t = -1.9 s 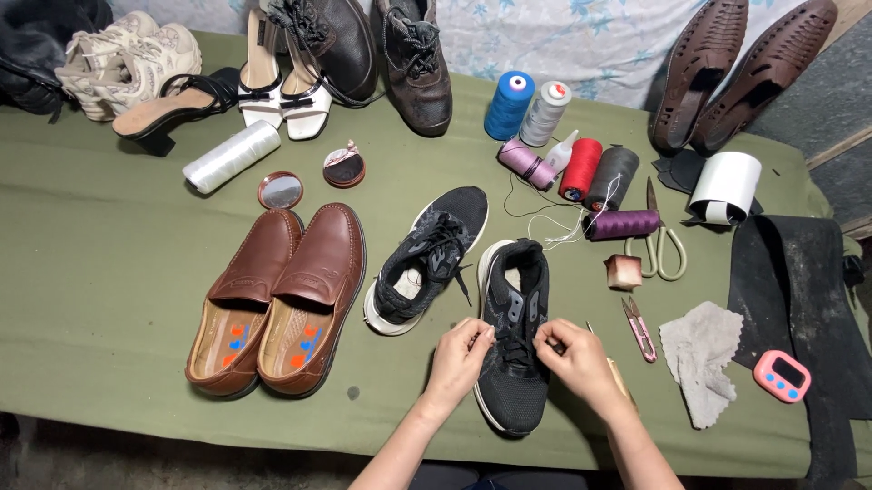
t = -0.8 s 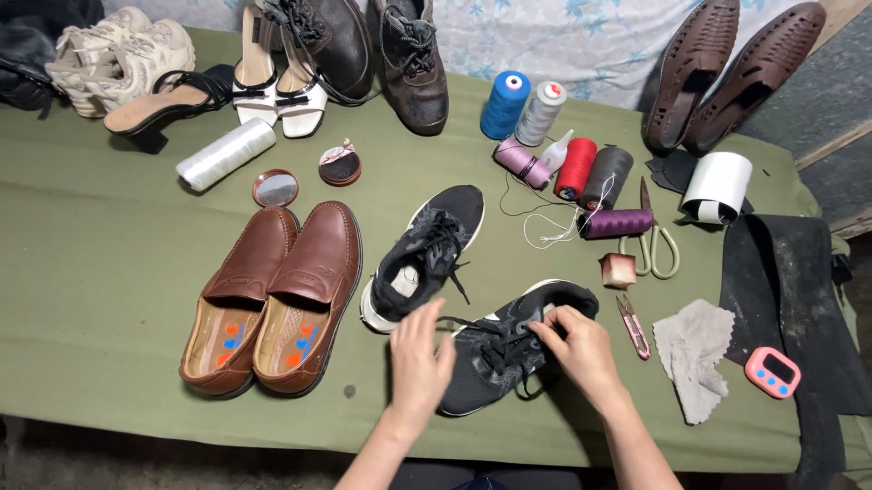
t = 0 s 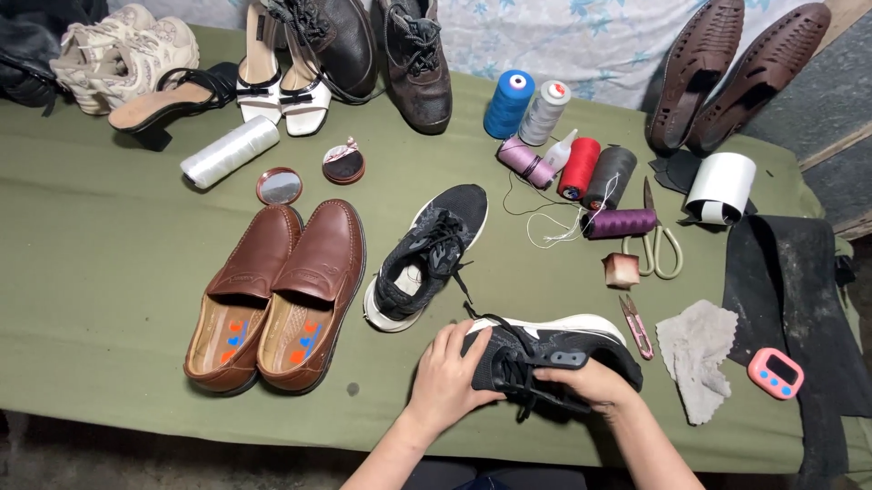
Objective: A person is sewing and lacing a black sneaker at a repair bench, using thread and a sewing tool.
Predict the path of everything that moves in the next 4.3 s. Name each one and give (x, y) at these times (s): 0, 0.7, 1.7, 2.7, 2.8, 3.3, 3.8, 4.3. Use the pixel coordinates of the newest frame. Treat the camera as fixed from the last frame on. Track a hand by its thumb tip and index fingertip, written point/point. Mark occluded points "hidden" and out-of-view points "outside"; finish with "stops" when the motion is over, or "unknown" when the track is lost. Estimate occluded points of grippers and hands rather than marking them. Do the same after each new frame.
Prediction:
black lace-up sneaker with white sole: (545, 359) (545, 363) (542, 360) (546, 379) stops
left hand: (501, 397)/(487, 330) (506, 392)/(487, 324) (506, 385)/(481, 324) (512, 361)/(505, 360) (506, 363)/(508, 362) (490, 391)/(481, 402) (480, 394)/(467, 414) outside
right hand: (535, 374)/(527, 361) (556, 369)/(546, 373) (558, 358)/(542, 352) (587, 358)/(595, 335) (578, 360)/(579, 334) (578, 383)/(585, 381) (584, 387)/(584, 395) (620, 416)/(600, 410)

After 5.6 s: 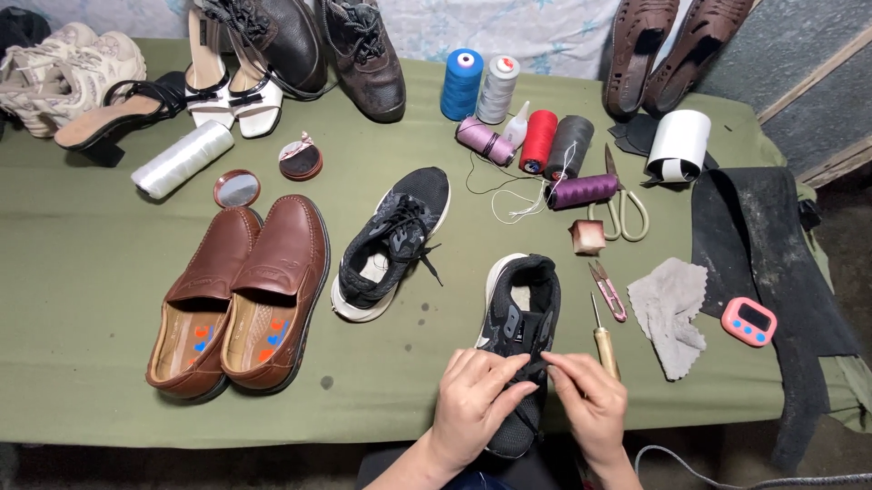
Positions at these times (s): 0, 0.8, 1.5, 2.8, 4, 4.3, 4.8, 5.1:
left hand: (531, 383)/(526, 358) (516, 389)/(514, 390) (515, 394)/(513, 379) (510, 354)/(497, 340) (491, 348)/(490, 350) (488, 346)/(490, 343) (492, 344)/(498, 336) (494, 341)/(496, 337)
right hand: (553, 369)/(544, 355) (523, 391)/(521, 384) (518, 390)/(511, 393) (527, 351)/(523, 347) (504, 344)/(502, 337) (500, 338)/(503, 337) (505, 338)/(502, 329) (508, 338)/(504, 329)

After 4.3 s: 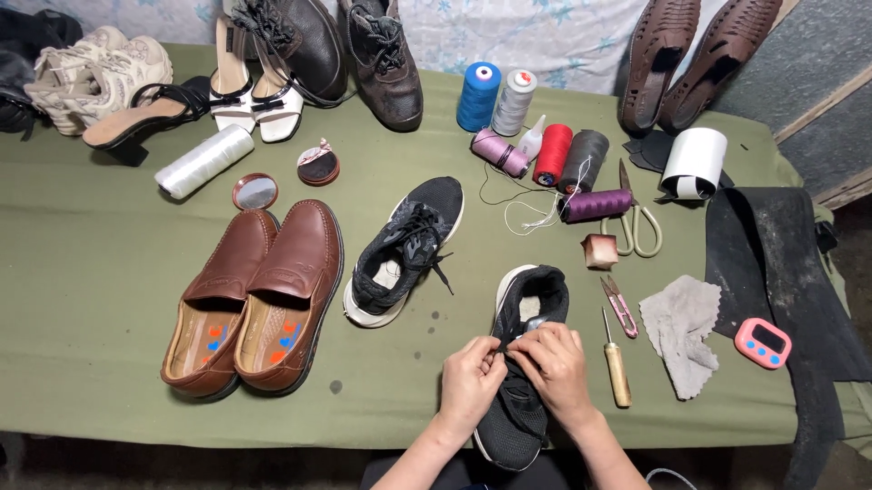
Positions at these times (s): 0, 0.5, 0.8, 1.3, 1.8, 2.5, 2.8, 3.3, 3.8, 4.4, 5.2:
right hand: (511, 349)/(514, 348) (517, 349)/(513, 340) (519, 348)/(515, 340) (519, 349)/(517, 339) (519, 349)/(517, 338) (519, 349)/(515, 335) (510, 342)/(506, 331) (501, 344)/(493, 324) (505, 343)/(510, 339) (519, 349)/(521, 345) (517, 349)/(519, 342)

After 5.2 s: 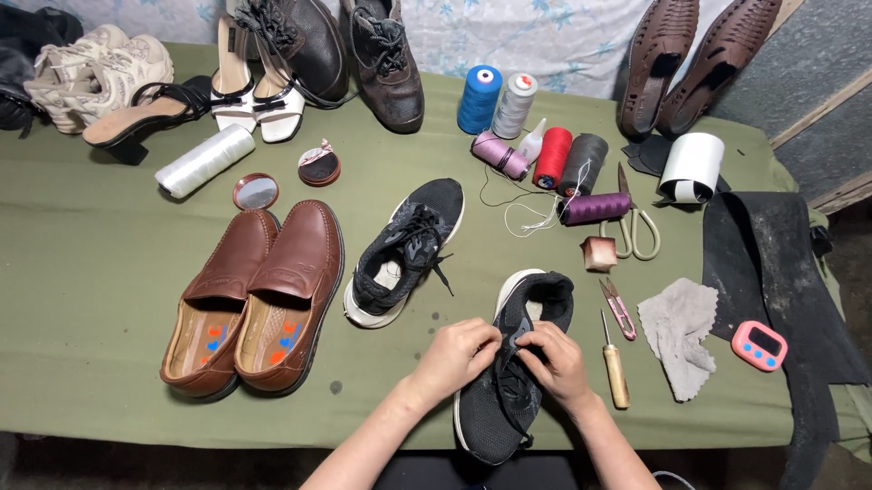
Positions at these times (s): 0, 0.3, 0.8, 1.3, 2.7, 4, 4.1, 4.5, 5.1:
left hand: (498, 343)/(497, 343) (496, 355)/(496, 351) (505, 349)/(496, 355) (497, 351)/(498, 353) (466, 321)/(467, 323) (540, 373)/(539, 346) (519, 348)/(523, 345) (525, 350)/(518, 314) (538, 372)/(546, 357)
right hand: (518, 350)/(521, 343) (518, 349)/(519, 343) (517, 347)/(517, 340) (527, 346)/(517, 342) (519, 347)/(525, 314) (550, 351)/(541, 336) (559, 345)/(544, 329) (557, 357)/(551, 360) (543, 367)/(552, 340)

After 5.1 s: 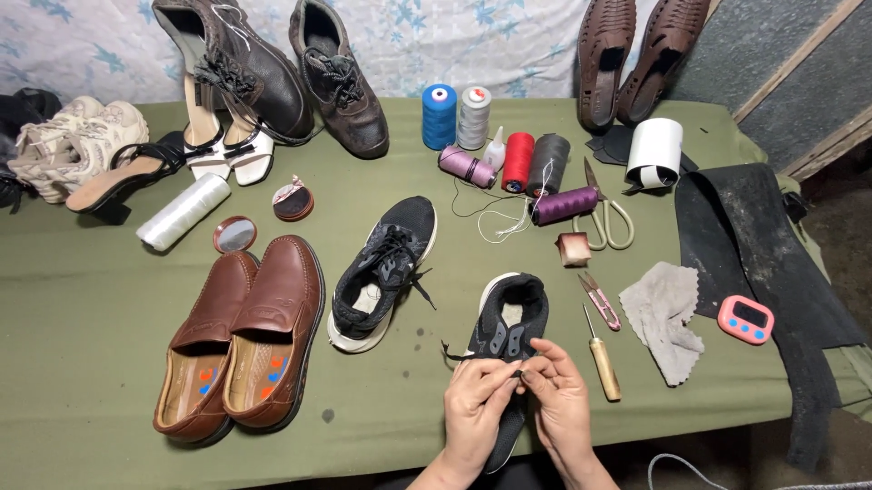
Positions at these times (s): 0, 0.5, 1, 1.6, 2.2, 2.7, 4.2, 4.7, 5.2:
left hand: (513, 379)/(519, 364) (512, 417)/(503, 419) (509, 418)/(502, 425) (500, 388)/(501, 385) (509, 357)/(510, 360) (511, 367)/(513, 365) (510, 366)/(514, 362) (507, 367)/(510, 362) (517, 374)/(512, 367)
right hand: (526, 372)/(533, 344) (511, 402)/(498, 399) (513, 412)/(504, 407) (544, 367)/(519, 371) (526, 345)/(526, 342) (523, 338)/(520, 331) (537, 347)/(537, 336) (519, 340)/(521, 329) (514, 338)/(514, 329)

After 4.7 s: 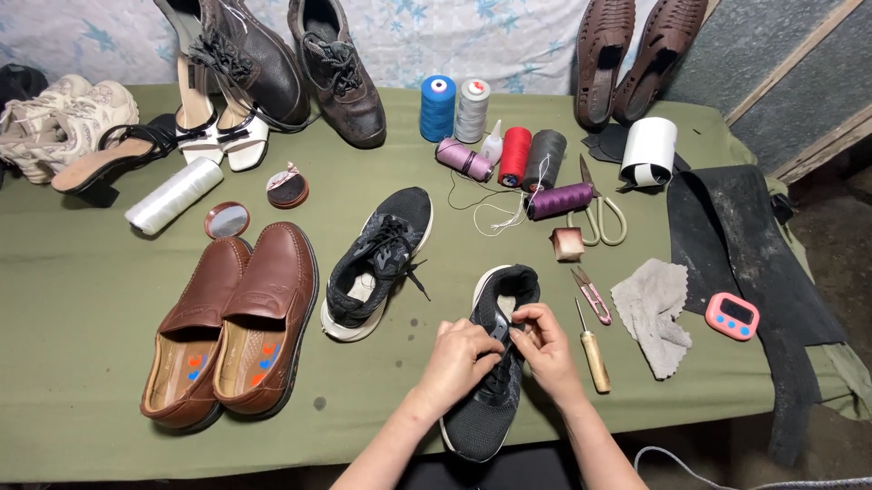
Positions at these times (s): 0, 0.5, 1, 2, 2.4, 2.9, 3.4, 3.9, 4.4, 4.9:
left hand: (500, 357)/(503, 353) (510, 364)/(505, 358) (501, 358)/(499, 352) (498, 350)/(509, 344) (507, 357)/(509, 339) (474, 359)/(476, 351) (486, 364)/(500, 340) (487, 327)/(491, 327) (479, 327)/(486, 325) (480, 326)/(485, 326)
right hand: (513, 331)/(515, 321) (508, 328)/(508, 319) (514, 358)/(511, 352) (506, 368)/(515, 337) (540, 355)/(535, 331) (532, 354)/(529, 355) (527, 367)/(518, 358) (532, 352)/(533, 346) (498, 333)/(494, 330) (491, 327)/(494, 324)

